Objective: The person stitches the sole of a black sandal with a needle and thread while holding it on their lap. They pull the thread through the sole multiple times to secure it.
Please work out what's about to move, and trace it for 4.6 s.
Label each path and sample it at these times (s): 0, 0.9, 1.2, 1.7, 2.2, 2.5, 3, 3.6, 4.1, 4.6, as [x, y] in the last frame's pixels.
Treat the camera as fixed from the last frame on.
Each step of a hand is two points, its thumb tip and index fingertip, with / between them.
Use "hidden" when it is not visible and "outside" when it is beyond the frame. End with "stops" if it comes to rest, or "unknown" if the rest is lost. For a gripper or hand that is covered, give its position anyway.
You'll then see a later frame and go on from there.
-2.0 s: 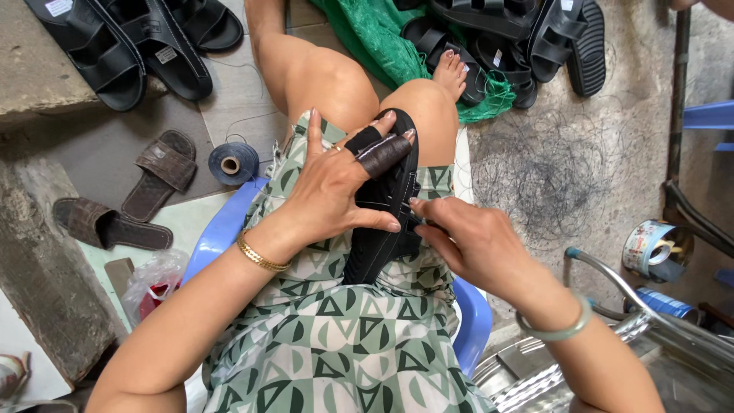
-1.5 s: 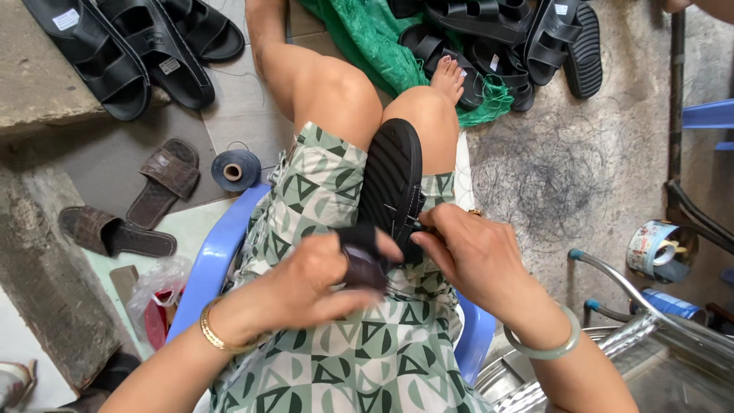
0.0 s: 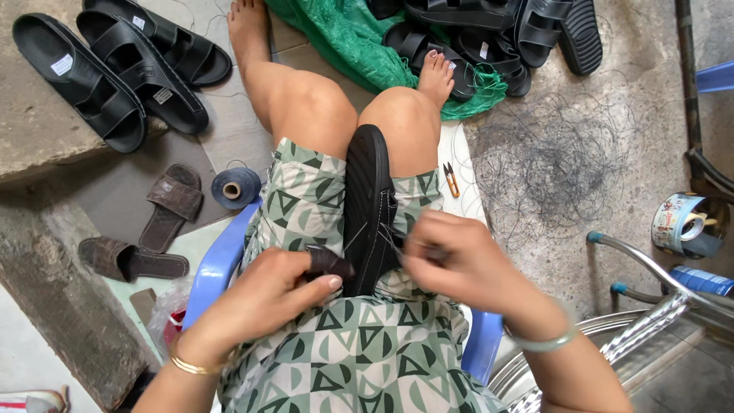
wooden-handled stitching awl: [427, 251] [557, 211] [420, 230] [419, 222] [393, 212] [414, 227] [400, 219] [477, 265] [412, 237] [691, 303]
left hand: [337, 284]/[334, 291] [208, 108]/[214, 127] [365, 236]/[355, 142] [375, 239]/[369, 141] [375, 235]/[369, 141] [347, 229]/[341, 224] [351, 229]/[353, 169] [349, 225]/[357, 204] [399, 242]/[354, 234] [374, 253]/[343, 207]
right hand: [406, 258]/[417, 265] [538, 212]/[541, 178] [424, 242]/[397, 211] [425, 236]/[400, 209] [392, 222]/[397, 210] [400, 234]/[406, 219] [395, 224]/[385, 196] [458, 262]/[464, 282] [399, 232]/[398, 230] outside

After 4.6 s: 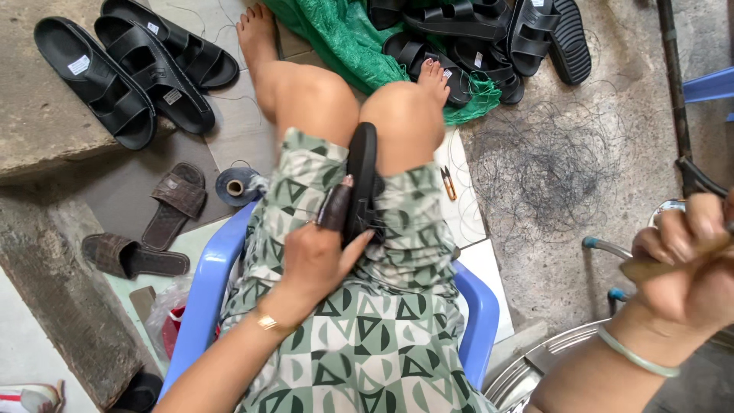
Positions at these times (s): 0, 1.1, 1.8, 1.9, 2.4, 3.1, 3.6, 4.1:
wooden-handled stitching awl: [665, 263] [460, 224] [406, 233] [402, 232] [393, 217] [393, 221] [475, 249] [407, 233]
left hand: [371, 232]/[342, 184] [192, 78]/[217, 87] [349, 238]/[365, 152] [354, 237]/[370, 153] [364, 236]/[380, 152] [350, 217]/[347, 212] [347, 208]/[341, 200] [346, 213]/[336, 204]
right hand: outside [451, 222]/[449, 204] [406, 242]/[383, 211] [418, 244]/[386, 210] [390, 223]/[394, 207] [391, 228]/[378, 186] [469, 252]/[455, 224] [392, 226]/[383, 220]

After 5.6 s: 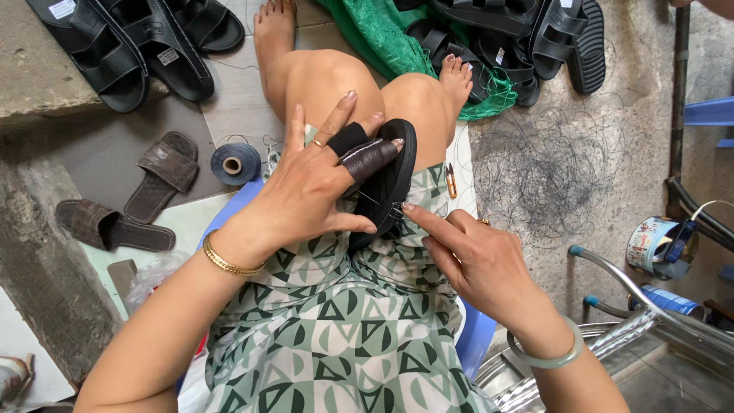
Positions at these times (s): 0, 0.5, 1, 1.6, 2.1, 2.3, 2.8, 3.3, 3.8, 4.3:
wooden-handled stitching awl: [431, 234] [427, 222] [420, 224] [427, 226] [494, 263] [477, 264] [427, 230] [433, 217] [520, 295] [494, 296]
black sewing thread: hidden hidden hidden hidden hidden [377, 216] [371, 213] [377, 211] [564, 273] [362, 127]
left hand: [370, 234]/[397, 143] [382, 231]/[411, 147] [380, 233]/[404, 159] [380, 205]/[373, 201] [393, 226]/[365, 202] [366, 235]/[359, 205] [369, 232]/[335, 222] [371, 235]/[353, 201] [386, 192]/[359, 208] outside
right hand: [431, 240]/[412, 208] [431, 230]/[417, 201] [413, 226]/[421, 221] [412, 226]/[423, 190] [487, 260]/[472, 237] [447, 259]/[455, 278] [414, 225]/[412, 210] [422, 218]/[437, 219] [591, 279]/[574, 293] [496, 279]/[493, 295]

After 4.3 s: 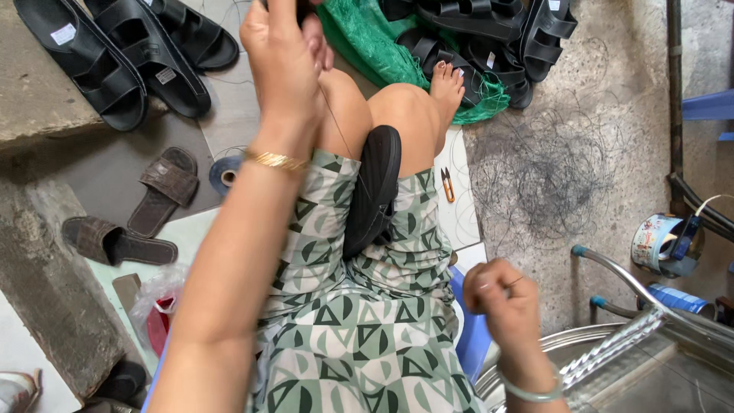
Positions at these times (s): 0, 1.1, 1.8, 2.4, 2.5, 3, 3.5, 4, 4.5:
wooden-handled stitching awl: [482, 298] [431, 229] [400, 215] [406, 226] [412, 228] [453, 298] [422, 230] [400, 224] [454, 239]
black sewing thread: [342, 138] hidden hidden hidden hidden hidden [359, 220] [358, 218] [354, 224]
left hand: outside/[304, 10] [373, 239]/[396, 138] [374, 244]/[388, 145] [362, 206]/[356, 197] [364, 223]/[356, 210] [382, 226]/[346, 224] [345, 256]/[309, 260] [346, 251]/[311, 254] [316, 277]/[293, 280]
right hand: [482, 280]/[481, 297] [430, 235]/[409, 192] [402, 224]/[392, 187] [403, 227]/[394, 188] [401, 229]/[393, 194] [440, 304]/[428, 280] [401, 225]/[391, 222] [384, 225]/[394, 222] [428, 254]/[423, 234]

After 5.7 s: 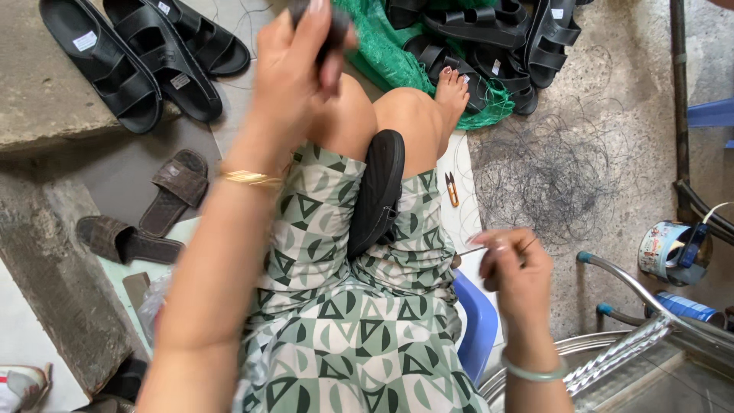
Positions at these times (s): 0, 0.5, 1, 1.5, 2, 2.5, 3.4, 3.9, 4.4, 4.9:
wooden-handled stitching awl: [491, 259] [418, 238] [423, 231] [413, 229] [420, 228] [415, 224] [503, 264] [428, 246] [444, 252] [461, 283]
black sewing thread: [367, 184] hidden hidden hidden hidden [376, 200] [381, 211] [367, 219] [365, 218] [374, 173]
left hand: [322, 2]/[351, 42] [361, 240]/[386, 151] [375, 236]/[396, 156] [369, 231]/[385, 162] [356, 228]/[358, 222] [367, 206]/[367, 201] [358, 212]/[364, 182] [336, 246]/[333, 239] [332, 240]/[306, 248] [358, 7]/[378, 24]
right hand: [495, 235]/[483, 248] [415, 247]/[397, 216] [418, 232]/[402, 208] [401, 236]/[407, 220] [404, 230]/[414, 193] [401, 229]/[405, 192] [501, 275]/[495, 225] [410, 237]/[403, 238] [421, 261]/[420, 268] [442, 284]/[447, 293]

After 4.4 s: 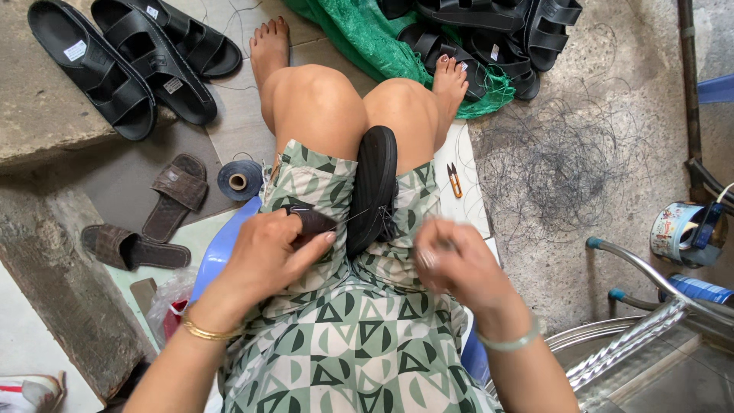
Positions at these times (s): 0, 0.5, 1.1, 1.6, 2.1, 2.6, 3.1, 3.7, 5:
black sandal: [373, 187] [373, 187] [373, 187] [373, 187] [335, 272] [412, 219] [428, 206] [428, 206] [481, 215]
wooden-handled stitching awl: [443, 245] [462, 278] [513, 193] [487, 214] [466, 230] [513, 262] [543, 266] [477, 217] [561, 256]
orange thread snips: [454, 180] [454, 180] [454, 180] [467, 163] [493, 172] [557, 251] [608, 263] hidden [611, 265]
black sewing thread: [360, 215] [366, 167] hidden hidden hidden hidden hidden hidden hidden
left hand: [328, 238]/[302, 247] outside/[363, 8] [51, 152]/[55, 127] [231, 357]/[164, 293] [366, 296]/[304, 253] [426, 235]/[381, 233] [450, 213]/[474, 208] [494, 168]/[520, 143] [484, 219]/[484, 235]
right hand: [419, 257]/[419, 263] [442, 280]/[447, 289] [520, 158]/[512, 155] [456, 165]/[465, 166] [476, 167]/[478, 166] [542, 233]/[537, 223] [567, 227]/[577, 207] [448, 202]/[454, 200] [531, 243]/[550, 225]

